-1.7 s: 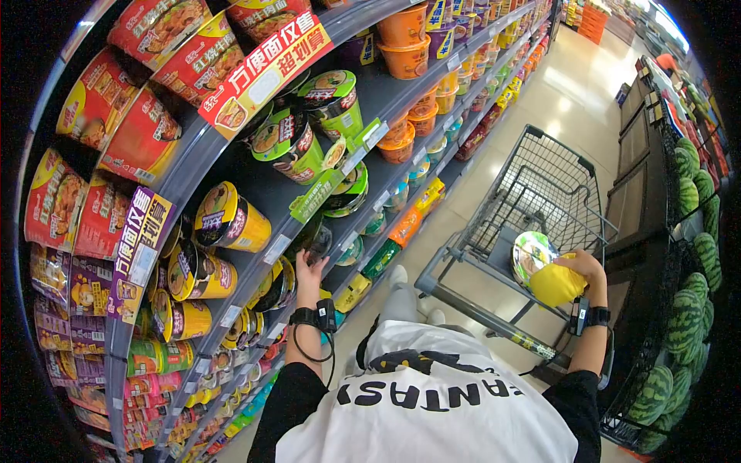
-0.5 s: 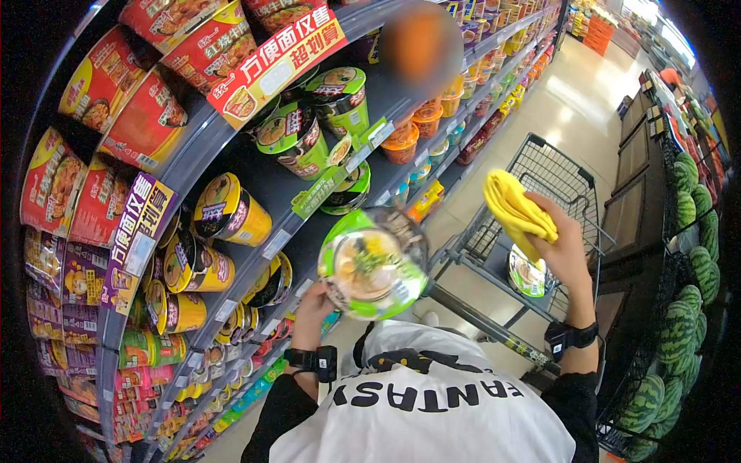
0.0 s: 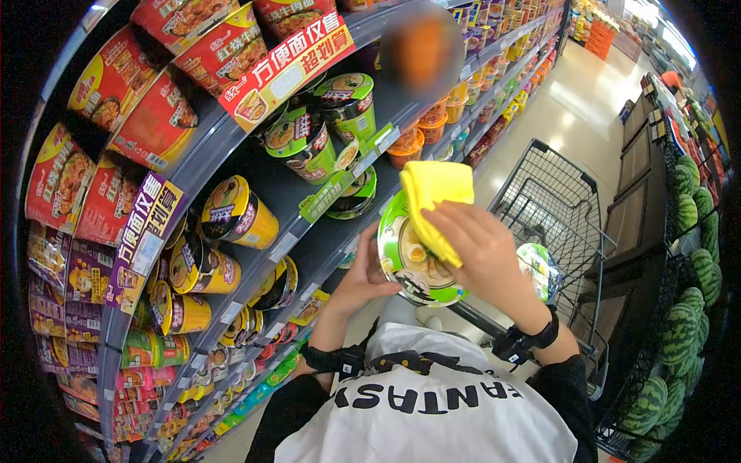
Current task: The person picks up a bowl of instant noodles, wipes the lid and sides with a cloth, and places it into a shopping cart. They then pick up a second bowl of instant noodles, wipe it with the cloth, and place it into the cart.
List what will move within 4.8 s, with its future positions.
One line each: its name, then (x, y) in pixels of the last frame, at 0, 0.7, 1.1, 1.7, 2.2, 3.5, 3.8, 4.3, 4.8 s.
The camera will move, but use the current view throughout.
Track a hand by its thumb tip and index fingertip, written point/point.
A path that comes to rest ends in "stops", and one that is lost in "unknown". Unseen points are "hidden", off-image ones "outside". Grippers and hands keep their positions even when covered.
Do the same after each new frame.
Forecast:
yellow cloth: (438, 203) (475, 202) (461, 243) (451, 260) (488, 212) (493, 216) (501, 209) (504, 212) (467, 257)
green and black instant noodle bowl: (424, 251) (406, 246) (388, 230) (385, 216) (407, 232) (403, 233) (417, 243) (408, 218) (383, 192)
left hand: (402, 289)/(378, 220) (350, 280)/(358, 235) (336, 244)/(367, 228) (343, 233)/(367, 219) (356, 236)/(382, 225) (349, 261)/(377, 231) (353, 268)/(387, 242) (346, 244)/(382, 220) (340, 235)/(376, 208)
right hand: (451, 250)/(434, 212) (499, 235)/(486, 199) (463, 245)/(461, 215) (461, 254)/(452, 231) (495, 235)/(498, 197) (502, 249)/(502, 210) (508, 240)/(511, 201) (511, 242)/(515, 201) (488, 290)/(474, 252)

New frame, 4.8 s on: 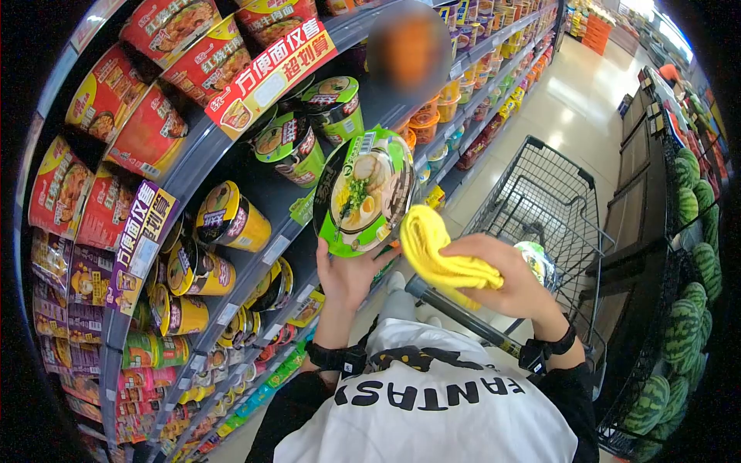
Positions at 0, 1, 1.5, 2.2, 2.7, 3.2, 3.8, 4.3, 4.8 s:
yellow cloth: (443, 256) (457, 269) (437, 251) (492, 282) (553, 290) (559, 297) (556, 302) (568, 306) (590, 266)
green and black instant noodle bowl: (365, 193) (382, 208) (388, 190) (431, 215) (525, 225) (538, 265) (537, 260) (547, 255) (547, 255)
left hand: (322, 237)/(359, 209) (340, 253)/(365, 223) (374, 242)/(391, 221) (401, 267)/(391, 225) (417, 256)/(431, 230) (381, 248)/(396, 243) (363, 244)/(378, 245) (327, 227)/(339, 232) (333, 207)/(340, 214)
right hand: (467, 289)/(449, 252) (482, 287)/(460, 258) (451, 282)/(436, 253) (486, 233)/(487, 246) (568, 240)/(563, 245) (572, 272)/(565, 275) (563, 282)/(556, 291) (582, 267)/(571, 278) (620, 254)/(598, 247)

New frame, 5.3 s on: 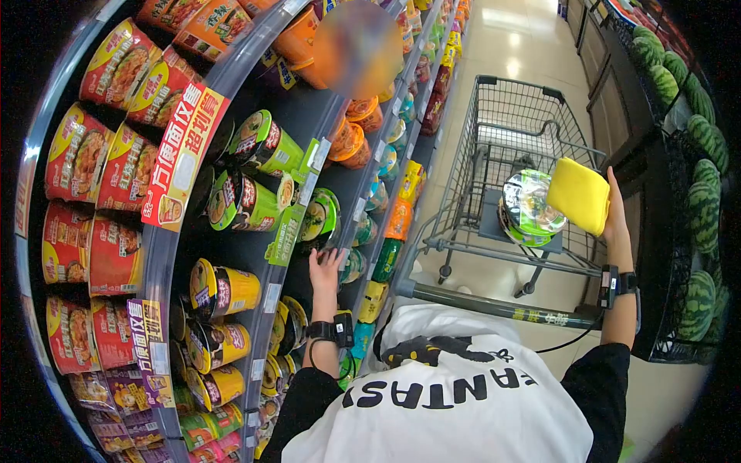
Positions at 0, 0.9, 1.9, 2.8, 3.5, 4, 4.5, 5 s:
yellow cloth: (579, 196) (552, 226) (474, 190) (452, 222) (423, 316) (474, 271) (518, 273) (511, 233)
green and black instant noodle bowl: (317, 216) (345, 274) (399, 240) (367, 232) (366, 188) (384, 194) (415, 237) (386, 237)
left hand: (313, 249)/(321, 254) (312, 291)/(330, 283) (330, 258)/(360, 239) (313, 263)/(342, 238) (356, 260)/(368, 208) (375, 284)/(369, 232) (358, 290)/(362, 242) (326, 287)/(356, 252)
right hand: (608, 169)/(583, 174) (566, 227)/(554, 198) (490, 212)/(479, 172) (475, 249)/(455, 212) (463, 314)/(431, 301) (459, 233)/(446, 222) (495, 241)/(487, 239) (533, 217)/(515, 186)

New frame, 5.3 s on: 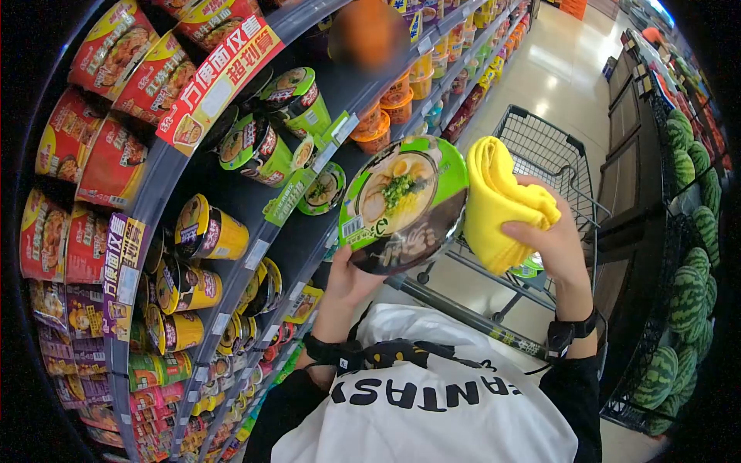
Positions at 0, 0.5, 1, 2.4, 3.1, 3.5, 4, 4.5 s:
yellow cloth: (505, 204) (461, 234) (443, 289) (478, 229) (436, 261) (446, 317) (492, 207) (434, 255)
green and black instant noodle bowl: (404, 205) (390, 179) (383, 178) (381, 200) (368, 183) (386, 186) (439, 253) (466, 260)
left hand: (343, 245)/(379, 217) (357, 231)/(385, 201) (363, 244)/(354, 201) (346, 255)/(366, 208) (370, 231)/(396, 213) (376, 240)/(378, 205) (406, 295)/(406, 242) (412, 292)/(412, 247)
right hand: (505, 228)/(510, 181) (462, 273)/(461, 233) (448, 275)/(447, 259) (474, 249)/(482, 190) (448, 294)/(437, 245) (482, 325)/(451, 290) (505, 251)/(497, 206) (455, 304)/(434, 278)

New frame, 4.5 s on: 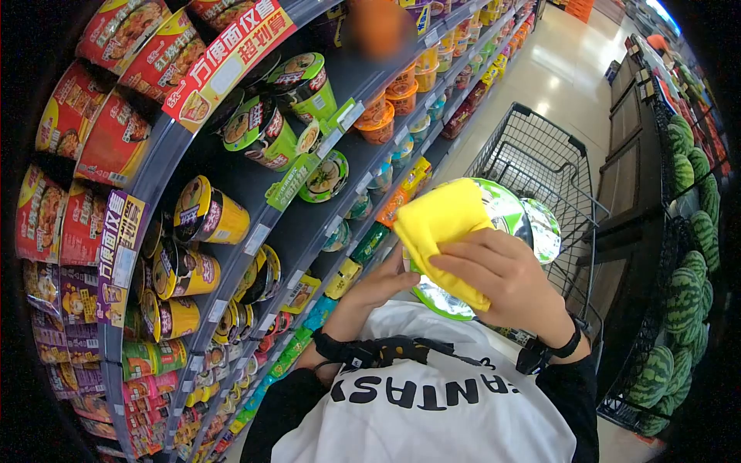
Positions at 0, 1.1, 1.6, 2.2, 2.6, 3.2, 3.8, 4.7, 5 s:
yellow cloth: (447, 235) hidden (449, 250) (536, 175) (491, 199) (488, 221) (469, 235) (540, 174) (506, 272)
green and black instant noodle bowl: (472, 247) (475, 223) (465, 216) (427, 216) (396, 206) (405, 201) (399, 192) (389, 194) (424, 198)
left hand: (418, 277)/(417, 233) (427, 257)/(443, 232) (415, 249)/(432, 222) (360, 235)/(394, 209) (337, 232)/(377, 187) (344, 235)/(384, 186) (334, 226)/(369, 197) (337, 221)/(367, 201) (367, 224)/(391, 200)

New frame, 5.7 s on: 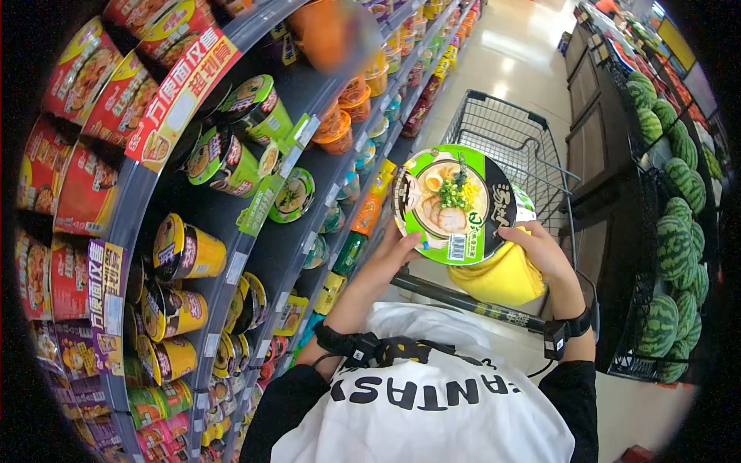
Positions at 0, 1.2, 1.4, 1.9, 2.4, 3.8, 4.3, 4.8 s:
yellow cloth: (500, 273) (546, 254) (553, 252) (561, 239) (565, 224) (578, 200) stops
green and black instant noodle bowl: (454, 205) (514, 200) stops
green and black instant noodle bowl: (291, 194) (291, 194) (291, 194) (291, 194) (293, 199) (305, 184) (305, 181) (300, 192)
left hand: (415, 232)/(408, 207) (292, 230)/(297, 228) (289, 229)/(294, 235) (289, 217)/(295, 220) (288, 229)/(296, 231) (304, 204)/(281, 208) (302, 199)/(280, 203) (282, 213)/(293, 219)
right hand: (502, 228)/(497, 240) (552, 213)/(544, 226) (566, 207)/(560, 221) (591, 197)/(574, 215) (599, 194)/(579, 202) (611, 197)/(588, 189) stops

